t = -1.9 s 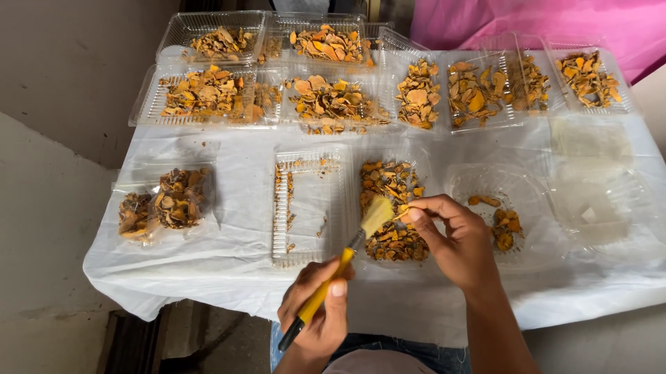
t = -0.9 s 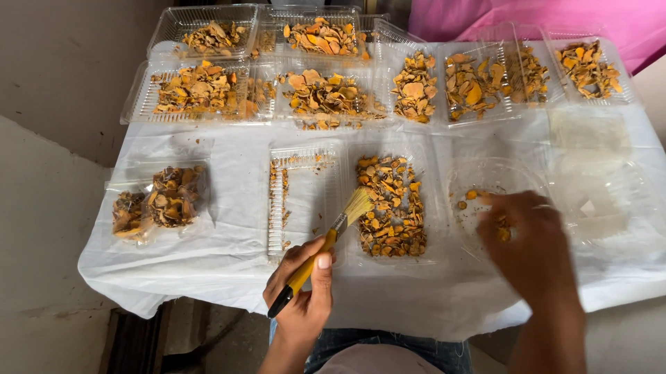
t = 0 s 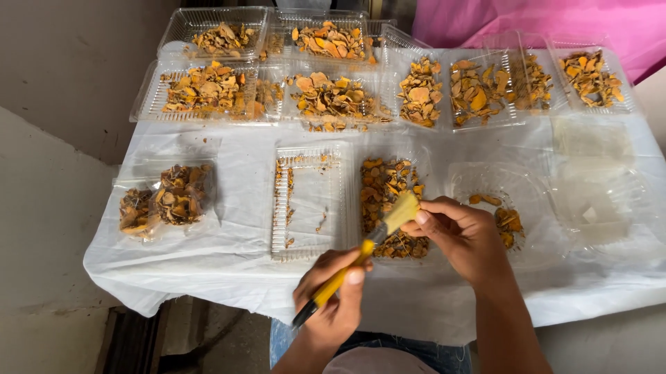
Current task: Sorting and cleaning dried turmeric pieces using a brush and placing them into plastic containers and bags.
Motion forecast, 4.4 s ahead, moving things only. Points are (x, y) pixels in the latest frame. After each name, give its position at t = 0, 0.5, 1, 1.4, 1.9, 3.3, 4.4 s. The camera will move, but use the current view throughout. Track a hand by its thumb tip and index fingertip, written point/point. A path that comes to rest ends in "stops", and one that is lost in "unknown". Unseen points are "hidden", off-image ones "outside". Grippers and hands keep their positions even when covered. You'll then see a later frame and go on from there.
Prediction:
yellow-handled paintbrush: (360, 258) (373, 268) (333, 249) (317, 253) (326, 253) (325, 253) (318, 263)
left hand: (353, 273)/(351, 256) (373, 283)/(374, 271) (338, 261)/(334, 243) (321, 264)/(315, 246) (329, 267)/(326, 248) (326, 268)/(321, 254) (314, 272)/(313, 255)
right hand: (421, 222)/(416, 205) (427, 217)/(424, 204) (514, 227)/(520, 222) (385, 243)/(378, 217) (398, 221)/(393, 209) (519, 226)/(509, 206) (389, 225)/(383, 209)

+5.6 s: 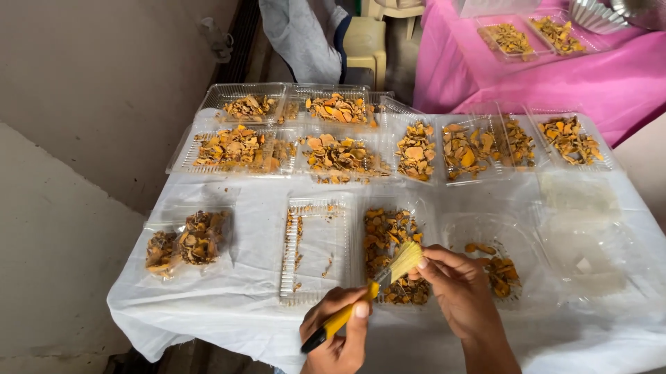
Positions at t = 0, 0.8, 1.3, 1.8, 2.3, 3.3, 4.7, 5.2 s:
yellow-handled paintbrush: (366, 295) (315, 306) (334, 312) (349, 309) (326, 290) (322, 293) (355, 297) (332, 298)
dried turmeric slice: hidden hidden (388, 265) (408, 264) hidden hidden hidden hidden
dried turmeric slice: hidden hidden hidden hidden hidden (382, 252) (419, 257) hidden
left hand: (361, 308)/(364, 292) (311, 320)/(307, 302) (333, 327)/(331, 311) (350, 322)/(354, 312) (324, 303)/(321, 285) (320, 305)/(319, 286) (354, 310)/(355, 294) (332, 308)/(330, 291)
right hand: (423, 269)/(421, 253) (413, 274)/(409, 253) (391, 275)/(388, 263) (409, 274)/(409, 263) (509, 283)/(511, 264) (390, 258)/(386, 252) (428, 264)/(429, 251) (485, 265)/(490, 272)

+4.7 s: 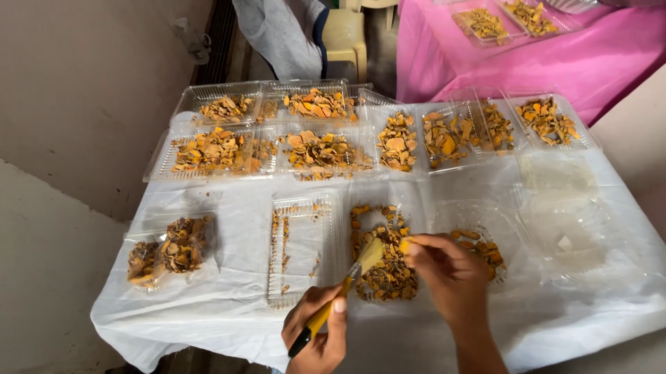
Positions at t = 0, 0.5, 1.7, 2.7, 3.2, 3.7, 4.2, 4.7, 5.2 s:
yellow-handled paintbrush: (341, 292) (319, 294) (302, 300) (325, 292) (307, 298) (308, 298) (340, 284) (347, 287) (344, 295)
left hand: (341, 305)/(341, 289) (320, 305)/(316, 287) (303, 312)/(300, 296) (327, 302)/(324, 285) (307, 307)/(306, 289) (308, 306)/(306, 290) (336, 294)/(339, 278) (342, 300)/(342, 281) (346, 308)/(348, 290)
right hand: (414, 252)/(415, 239) (471, 249)/(477, 255) (382, 253)/(380, 247) (479, 252)/(473, 241) (381, 271)/(372, 237) (380, 256)/(374, 240) (390, 258)/(390, 240) (394, 251)/(391, 233) (398, 251)/(393, 234)

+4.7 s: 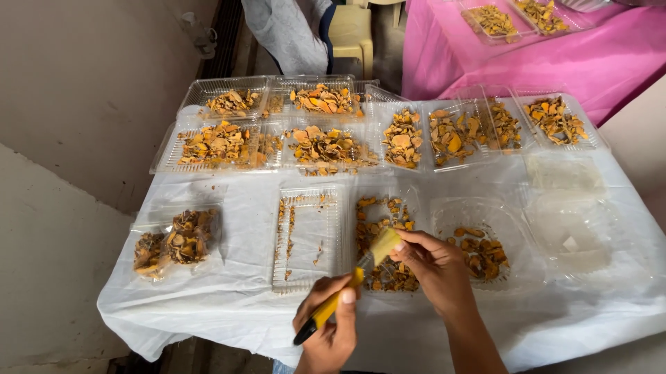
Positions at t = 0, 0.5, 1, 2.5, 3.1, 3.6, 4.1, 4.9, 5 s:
yellow-handled paintbrush: (352, 282) (348, 290) (351, 286) (317, 281) (323, 283) (347, 287) (353, 287) (309, 283) (311, 283)
dried turmeric slice: hidden hidden hidden (397, 242) (401, 242) (405, 241) (420, 242) hidden hidden
left hand: (347, 294)/(346, 276) (351, 302)/(353, 285) (353, 297)/(352, 282) (318, 289)/(316, 274) (325, 291)/(323, 276) (349, 299)/(349, 284) (355, 293)/(354, 281) (309, 291)/(308, 276) (310, 291)/(310, 276)
right hand: (398, 249)/(396, 231) (402, 249)/(397, 232) (405, 247)/(402, 231) (409, 281)/(399, 251) (406, 256)/(414, 274) (414, 243)/(410, 230) (433, 244)/(430, 228) (371, 285)/(373, 225) (376, 278)/(372, 235)

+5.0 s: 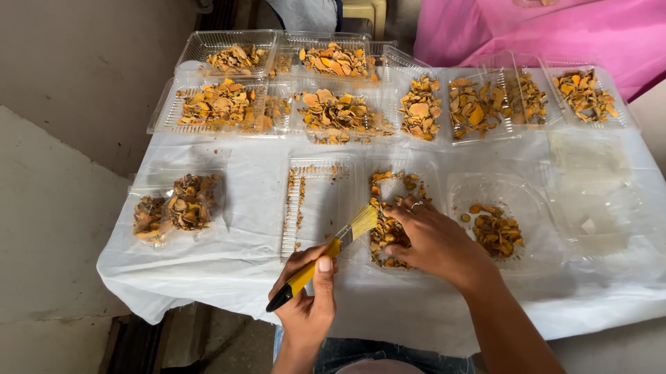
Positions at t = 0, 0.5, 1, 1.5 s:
yellow-handled paintbrush: (326, 255) (334, 257) (361, 270) (376, 263)
dried turmeric slice: hidden hidden (427, 214) (447, 206)
left hand: (325, 262)/(325, 247) (333, 265)/(333, 252) (362, 285)/(361, 268) (379, 271)/(376, 258)
right hand: (387, 251)/(385, 207) (402, 236)/(396, 228) (433, 219)/(429, 217) (457, 213)/(453, 209)

